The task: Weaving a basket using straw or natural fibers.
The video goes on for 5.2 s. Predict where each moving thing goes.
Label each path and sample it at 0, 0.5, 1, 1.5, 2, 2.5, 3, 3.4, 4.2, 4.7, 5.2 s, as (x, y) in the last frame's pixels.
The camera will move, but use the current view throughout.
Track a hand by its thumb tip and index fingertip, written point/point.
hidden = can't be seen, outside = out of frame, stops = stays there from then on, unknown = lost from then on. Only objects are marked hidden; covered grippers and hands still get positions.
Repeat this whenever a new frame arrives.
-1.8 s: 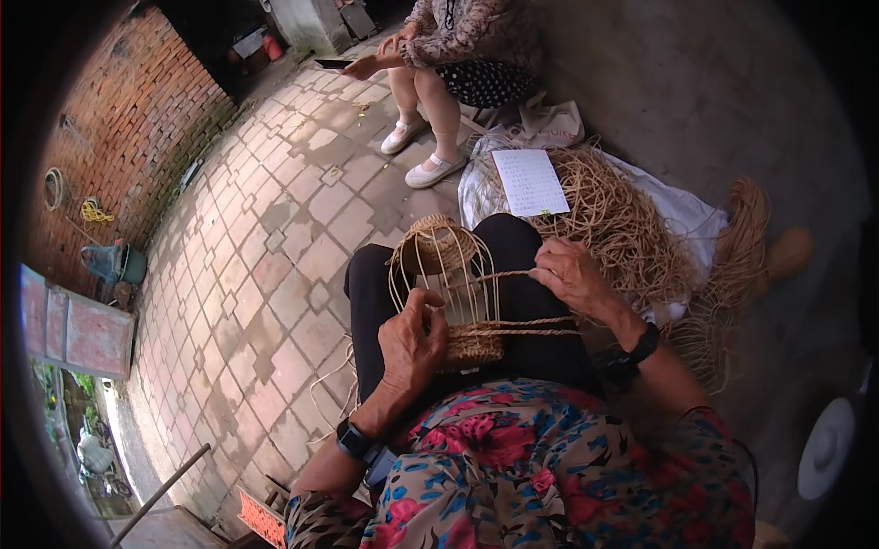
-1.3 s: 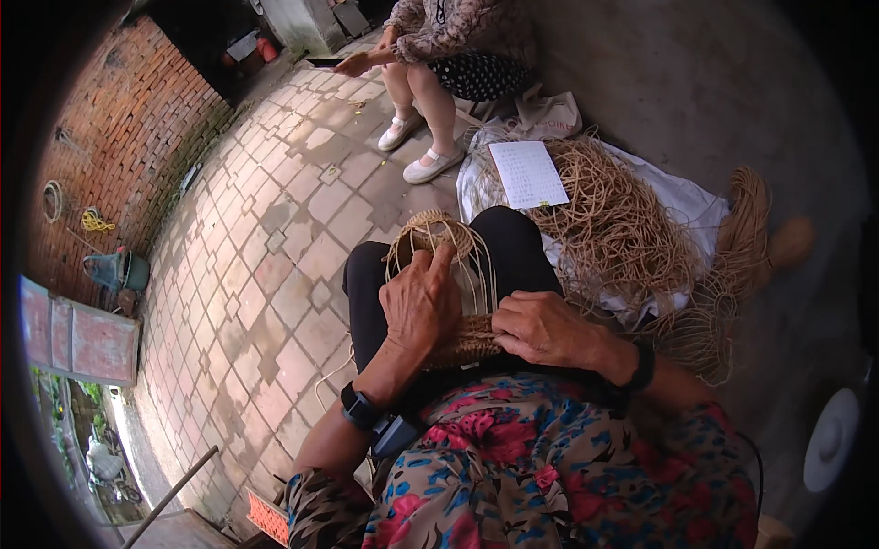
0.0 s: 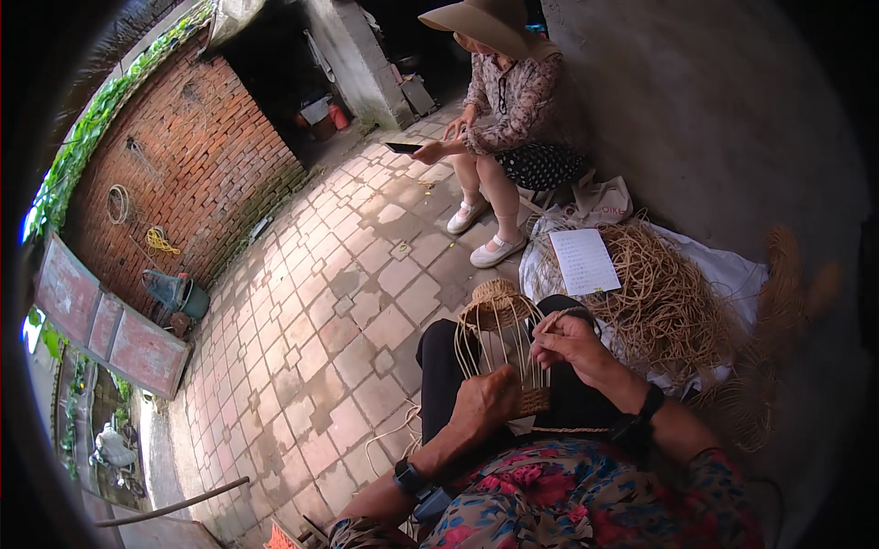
partly woven straw basket: (503, 346) (509, 355) stops
twisted straw weaving cord: (545, 331) (504, 328) (571, 355) (521, 317) (505, 330) (594, 343) (598, 347) (581, 362) (523, 318) (581, 358) (547, 320)
left hand: (513, 387)/(511, 385) (504, 384)/(501, 372) (509, 388)/(512, 386) (512, 381)/(514, 390) (499, 387)/(503, 397) (490, 375)/(494, 391) (498, 382)/(498, 397) (491, 382)/(492, 390) (507, 371)/(511, 362) (491, 368)/(493, 365) (515, 363)/(519, 352)
right hand: (541, 332)/(539, 335) (505, 345)/(503, 333) (567, 348)/(561, 353) (520, 326)/(525, 324) (512, 343)/(509, 331) (627, 335)/(615, 315) (614, 354)/(602, 370) (574, 358)/(565, 372) (526, 325)/(530, 322) (576, 361)/(579, 363) (536, 308)/(538, 312)

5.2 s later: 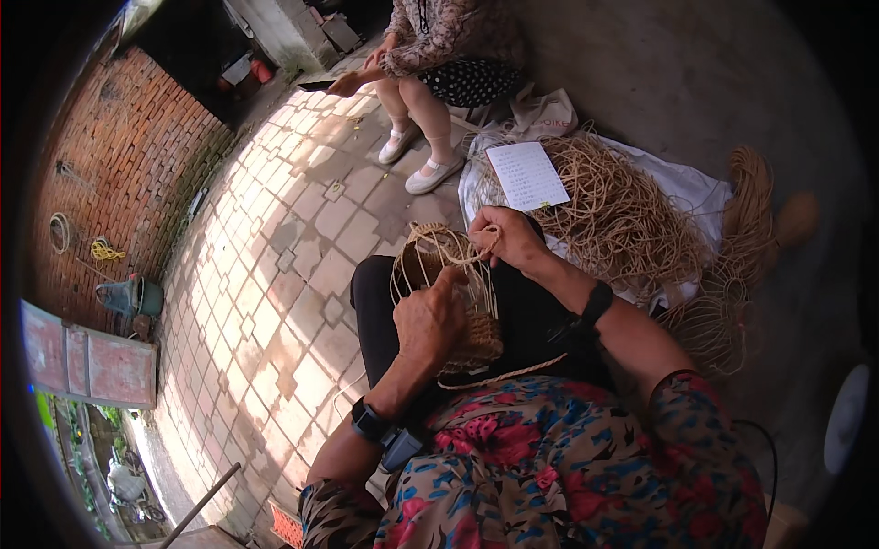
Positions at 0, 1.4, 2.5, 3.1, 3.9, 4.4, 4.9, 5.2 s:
partly woven straw basket: (449, 296) (440, 299) (444, 297) (447, 298) (444, 296) (440, 293) (442, 281) (441, 262)
twisted straw weaving cord: (486, 244) (536, 282) (432, 254) (481, 229) (556, 277) (492, 283) (485, 275) (493, 282)
left hand: (455, 298)/(458, 284) (445, 309)/(452, 289) (439, 313)/(432, 320) (448, 300)/(456, 286) (433, 321)/(435, 308) (465, 307)/(474, 289) (440, 305)/(439, 280) (426, 308)/(424, 284)
right hand: (472, 233)/(475, 237) (541, 281)/(539, 304) (436, 272)/(433, 257) (479, 238)/(483, 241) (585, 250)/(591, 245) (503, 286)/(496, 277) (491, 298)/(489, 285) (508, 292)/(507, 289)

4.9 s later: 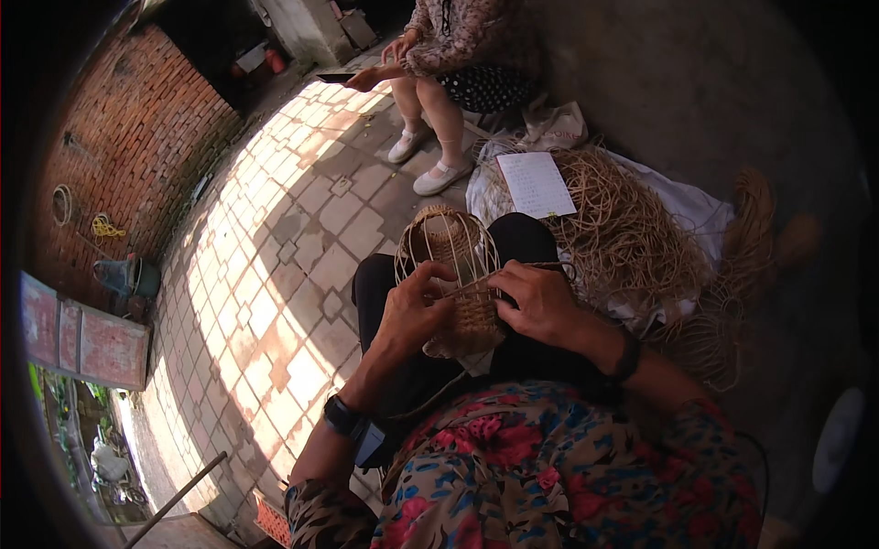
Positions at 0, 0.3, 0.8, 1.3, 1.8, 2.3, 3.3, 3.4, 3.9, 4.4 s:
partly woven straw basket: (452, 280) (451, 261) (449, 280) (450, 285) (451, 284) (449, 285) (450, 286) (452, 287) (450, 295) (452, 295)
twisted straw weaving cord: (494, 277) (503, 285) (480, 291) (487, 273) (451, 248) (493, 292) (477, 255) (463, 251) (445, 273) (518, 278)
left hand: (448, 304)/(448, 279) (433, 306)/(432, 282) (440, 326)/(441, 310) (440, 327)/(447, 320) (458, 314)/(445, 320) (434, 314)/(436, 312) (462, 324)/(459, 309) (460, 322)/(455, 308) (445, 323)/(451, 311) (451, 334)/(455, 325)
right hand: (500, 300)/(498, 287) (518, 294)/(516, 292) (491, 301)/(484, 295) (501, 277)/(478, 285) (452, 267)/(448, 259) (503, 297)/(501, 290) (475, 267)/(473, 264) (455, 269)/(454, 265) (448, 283)/(448, 268) (516, 277)/(513, 281)

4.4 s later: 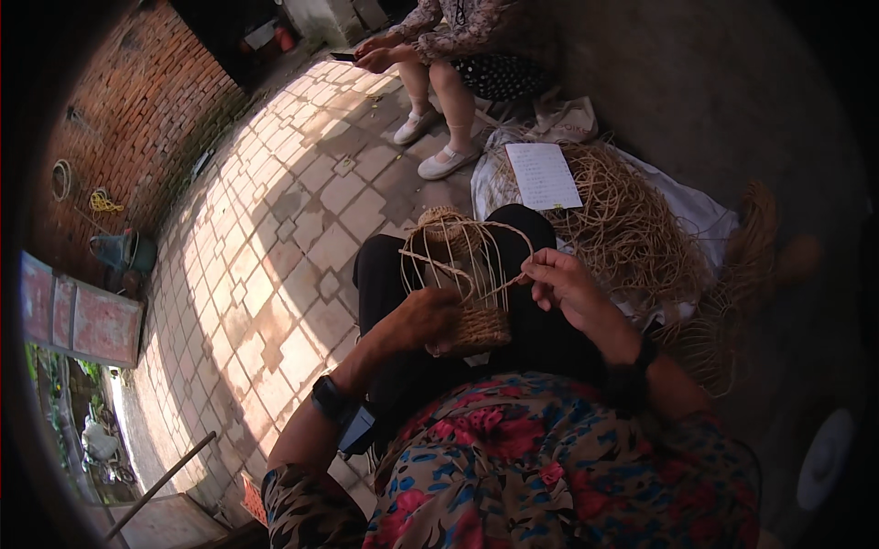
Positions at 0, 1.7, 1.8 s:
left hand: (454, 320)/(458, 312) (474, 322)/(466, 296) (476, 324)/(467, 298)
right hand: (524, 267)/(520, 270) (501, 280)/(501, 274) (507, 287)/(506, 281)

